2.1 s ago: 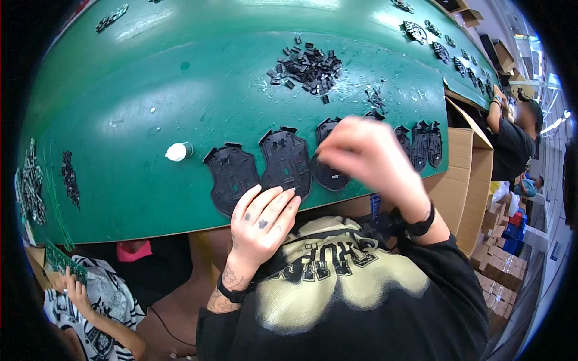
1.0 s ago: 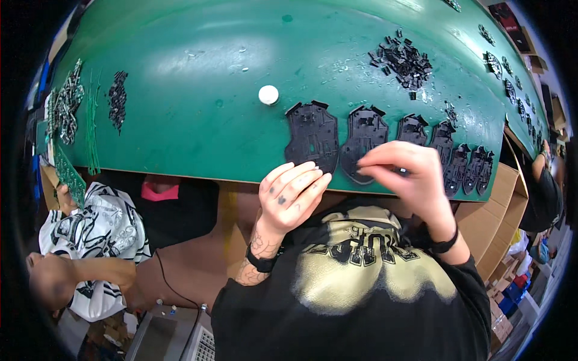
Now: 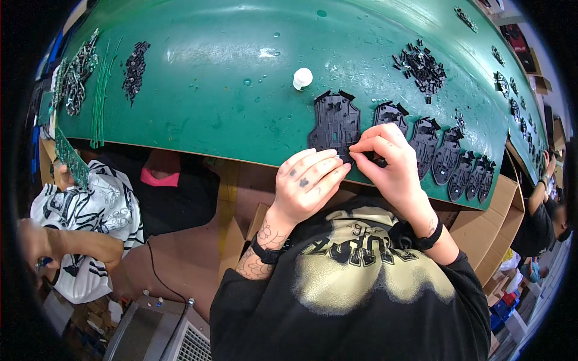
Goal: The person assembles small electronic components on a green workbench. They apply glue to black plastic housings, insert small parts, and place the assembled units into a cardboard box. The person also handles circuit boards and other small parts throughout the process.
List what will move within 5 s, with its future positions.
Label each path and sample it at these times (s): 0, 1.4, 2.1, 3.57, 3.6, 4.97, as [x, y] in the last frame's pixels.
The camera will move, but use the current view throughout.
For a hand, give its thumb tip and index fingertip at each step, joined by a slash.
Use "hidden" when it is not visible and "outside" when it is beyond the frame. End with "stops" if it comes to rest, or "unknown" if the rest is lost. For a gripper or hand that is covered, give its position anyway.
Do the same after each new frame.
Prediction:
small white glue bottle: [303, 79] [405, 155] [367, 175] [418, 185] [425, 185] [461, 193]
left hand: [337, 176]/[346, 167] [356, 171]/[356, 145] [323, 179]/[332, 173] [362, 208]/[379, 196] [362, 211]/[380, 200] [413, 217]/[428, 202]
right hand: [356, 157]/[360, 149] [419, 158]/[391, 142] [346, 175]/[363, 165] [397, 192]/[414, 185] [404, 196]/[421, 189] [442, 189]/[454, 187]

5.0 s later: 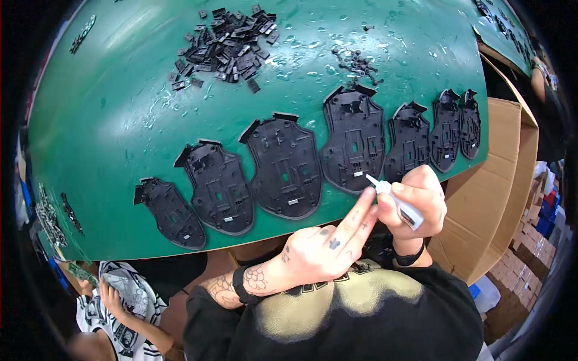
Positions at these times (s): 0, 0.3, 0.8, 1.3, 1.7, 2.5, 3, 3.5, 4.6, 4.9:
small white glue bottle: [399, 205] [395, 202] [453, 197] [446, 193] [474, 183] [471, 173] [492, 165] [495, 163] [133, 175] [149, 180]
left hand: [351, 236]/[368, 210] [351, 234]/[364, 208] [372, 241]/[397, 217] [375, 225]/[403, 200] [391, 229]/[416, 208] [419, 208]/[435, 181] [419, 209]/[433, 183] [424, 208]/[438, 182] [145, 173]/[135, 152] [159, 175]/[133, 152]
right hand: [372, 195]/[394, 184] [363, 191]/[387, 184] [441, 185]/[453, 185] [424, 181]/[438, 181] [471, 169]/[474, 176] [468, 159]/[473, 170] [494, 148]/[491, 164] [495, 145]/[492, 161] [392, 1]/[388, 2] [328, 2]/outside

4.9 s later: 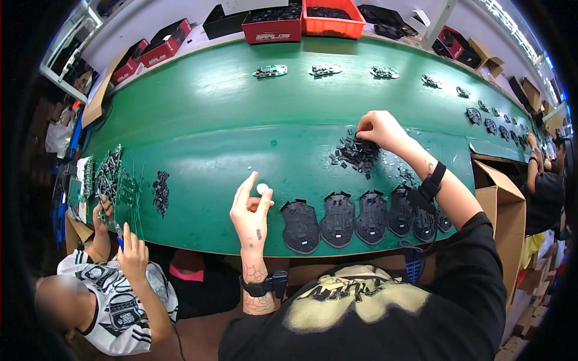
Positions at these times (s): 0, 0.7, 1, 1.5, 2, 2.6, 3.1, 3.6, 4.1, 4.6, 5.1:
small white glue bottle: [263, 190] [241, 192] stops
black plastic mouse housing: [300, 227] [300, 234] [327, 203] [384, 178] [442, 108] stops
black plastic mouse housing: [337, 219] [337, 219] [337, 219] [337, 219] [340, 218] [343, 206] [349, 192] [365, 172] [376, 165] [375, 165] [403, 100]
black plastic mouse housing: [371, 217] [371, 217] [371, 217] [371, 217] [371, 217] [371, 217] [371, 217] [371, 217] [371, 217] [371, 217] [353, 212]
left hand: [268, 190]/[256, 175] [291, 225]/[284, 212] [314, 194]/[292, 181] [380, 174]/[361, 145] [335, 213]/[326, 193] [332, 197]/[315, 180] [335, 187]/[325, 170] [352, 174]/[339, 156] [363, 164]/[353, 144] [366, 164]/[352, 139] [350, 205]/[344, 186]
right hand: [360, 137]/[361, 132] [392, 143]/[380, 140] [374, 187]/[370, 182] [394, 176]/[385, 163] [446, 103]/[447, 102] [373, 144]/[366, 141] [377, 144]/[378, 138] [367, 166]/[366, 155] [376, 159]/[366, 141] [377, 159]/[367, 157] [405, 94]/[404, 88]

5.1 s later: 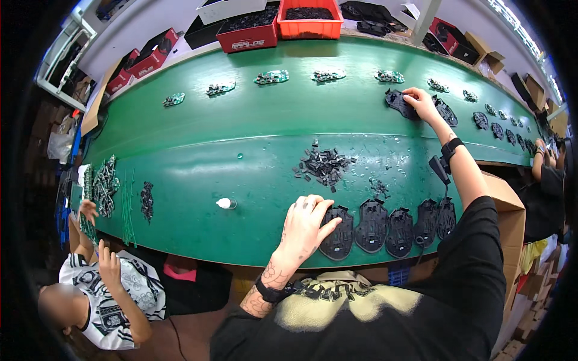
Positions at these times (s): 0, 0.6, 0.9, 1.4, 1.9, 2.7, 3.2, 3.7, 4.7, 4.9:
black plastic mouse housing: [336, 234] [320, 220] [321, 197] [340, 178] [345, 101] [346, 106] stops
black plastic mouse housing: [370, 226] [370, 226] [370, 226] [370, 226] [370, 226] [295, 228] [301, 201] [289, 128] [282, 108] [282, 108]
black plastic mouse housing: [399, 233] [399, 233] [399, 233] [399, 233] [399, 233] [399, 233] [399, 233] [399, 233] [370, 223] [316, 221]
left hand: [337, 222]/[331, 202] [310, 213]/[299, 193] [311, 202]/[300, 176] [334, 188]/[322, 155] [359, 211]/[356, 178] [281, 219]/[274, 203] [289, 201]/[276, 182] [266, 181]/[234, 155] [356, 220]/[353, 205] [303, 219]/[296, 201]
right hand: [403, 98]/[403, 91] [355, 162]/[355, 156] [348, 163]/[341, 160] [349, 173]/[346, 164] [349, 92]/[344, 88] [328, 192]/[324, 188] [310, 193]/[306, 186] [288, 121]/[285, 115] [324, 168]/[322, 161] [311, 173]/[311, 169]

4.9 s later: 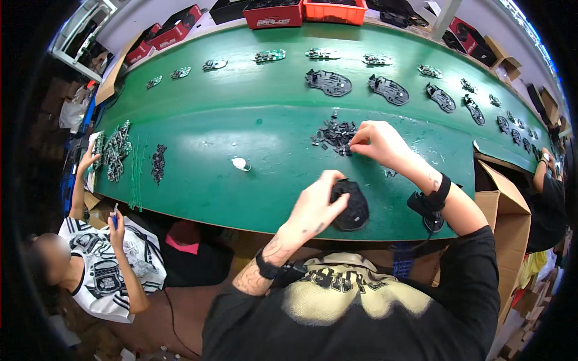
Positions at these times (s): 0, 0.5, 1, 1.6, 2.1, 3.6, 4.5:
black plastic mouse housing: [349, 205] [307, 188] [314, 181] [291, 111] [252, 82] [251, 76] [251, 76]
black plastic mouse housing: [433, 221] [433, 221] [433, 221] [433, 221] [433, 221] [285, 197] [301, 175]
black plastic mouse housing: [479, 194] [479, 194] [479, 194] [479, 194] [452, 205] [334, 202] [334, 202]
left hand: [346, 196]/[339, 176] [298, 187]/[288, 168] [310, 182]/[302, 160] [278, 103]/[266, 95] [251, 75]/[233, 68] [269, 189]/[268, 168] [284, 180]/[279, 147]
right hand: [355, 150]/[355, 145] [350, 160]/[351, 156] [329, 178]/[331, 170] [384, 147]/[393, 120] [454, 209]/[462, 202] [350, 133]/[349, 127] [311, 171]/[306, 156]

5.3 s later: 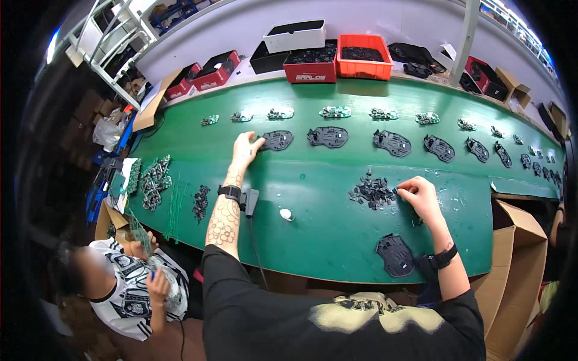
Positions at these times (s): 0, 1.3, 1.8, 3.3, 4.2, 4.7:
black plastic mouse housing: [275, 140] [299, 144] stops
black plastic mouse housing: [396, 255] [366, 233] [304, 181] [255, 138] stops
left hand: [263, 140]/[252, 133] [359, 230]/[353, 211] [289, 172]/[280, 164] [221, 145]/[218, 142] stops
right hand: [401, 193]/[402, 189] [379, 228]/[382, 221] [380, 204]/[374, 182] outside outside outside/[280, 358]

